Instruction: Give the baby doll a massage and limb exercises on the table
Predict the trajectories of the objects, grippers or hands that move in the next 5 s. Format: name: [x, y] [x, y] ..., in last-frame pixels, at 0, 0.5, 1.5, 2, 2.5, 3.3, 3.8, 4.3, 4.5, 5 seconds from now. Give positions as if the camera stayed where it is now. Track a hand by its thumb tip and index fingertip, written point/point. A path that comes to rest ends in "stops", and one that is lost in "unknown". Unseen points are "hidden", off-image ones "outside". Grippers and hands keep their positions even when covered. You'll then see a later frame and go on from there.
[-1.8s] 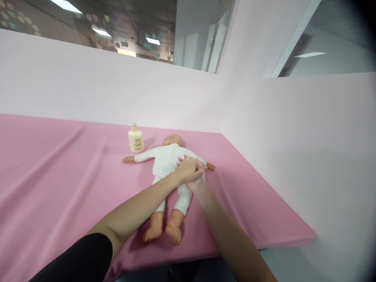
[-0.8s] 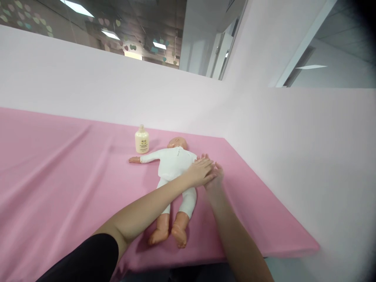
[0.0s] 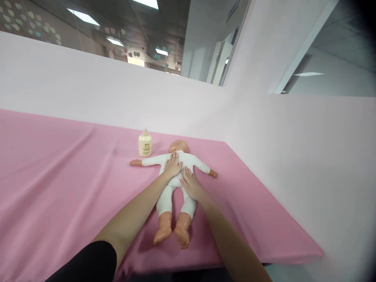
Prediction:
left hand: [182, 161]/[178, 153] [179, 165]/[179, 158] [173, 158]/[176, 154] [176, 160]/[178, 155] [176, 161]/[179, 155] [175, 161]/[178, 156] [175, 161]/[178, 156] [176, 161]/[179, 156] stops
right hand: [181, 179]/[183, 168] [181, 168]/[183, 160] [184, 163]/[191, 157] [175, 170]/[174, 161] [175, 169]/[175, 160] unknown

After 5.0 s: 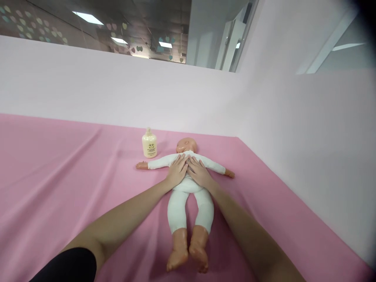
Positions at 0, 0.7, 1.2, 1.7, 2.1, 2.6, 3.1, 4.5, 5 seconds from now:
left hand: [187, 164]/[188, 157] [186, 164]/[187, 156] [186, 164]/[188, 156] [174, 159]/[171, 159] [177, 159]/[177, 156] [178, 160]/[180, 154] [184, 164]/[188, 156] [186, 165]/[190, 157] [181, 161]/[183, 153]
right hand: [187, 169]/[185, 160] [185, 175]/[184, 163] [196, 164]/[199, 156] [208, 163]/[209, 160] [194, 165]/[195, 155] [181, 183]/[174, 175] [188, 171]/[191, 183] [188, 168]/[196, 160] [178, 178]/[181, 165]

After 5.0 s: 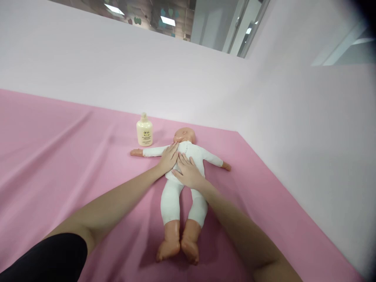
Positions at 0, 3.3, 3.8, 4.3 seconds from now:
left hand: [177, 152]/[180, 143] [183, 174]/[185, 173] [185, 165]/[185, 168] [186, 161]/[186, 160]
right hand: [173, 169]/[177, 155] [193, 169]/[189, 170] [190, 164]/[189, 167] [190, 161]/[187, 158]

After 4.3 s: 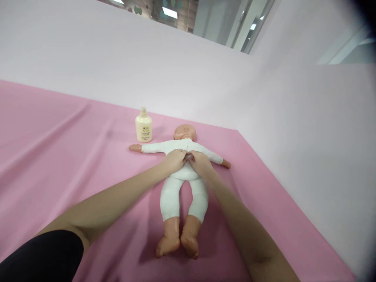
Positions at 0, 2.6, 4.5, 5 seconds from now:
left hand: [185, 158]/[186, 157] [177, 166]/[178, 165] [178, 160]/[176, 162] unknown
right hand: [190, 158]/[187, 155] [199, 165]/[193, 163] [196, 166]/[199, 166] [197, 172]/[198, 169]

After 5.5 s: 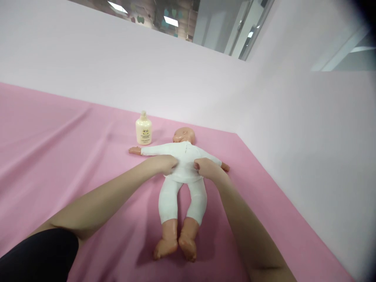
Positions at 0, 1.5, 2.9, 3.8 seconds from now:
left hand: [171, 173]/[173, 169] [172, 155]/[176, 152] [171, 166]/[175, 165] [172, 160]/[176, 159]
right hand: [204, 171]/[196, 171] [198, 158]/[196, 156] [200, 172]/[195, 170] [197, 160]/[193, 159]

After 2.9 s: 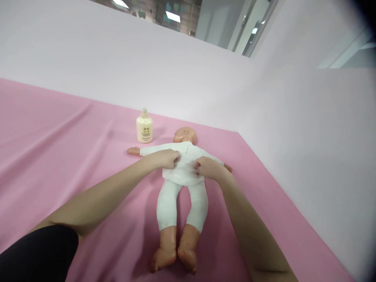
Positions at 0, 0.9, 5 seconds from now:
left hand: [172, 165]/[175, 164] [173, 158]/[176, 158] [171, 161]/[175, 151]
right hand: [201, 171]/[196, 169] [198, 159]/[194, 158] [201, 160]/[196, 155]

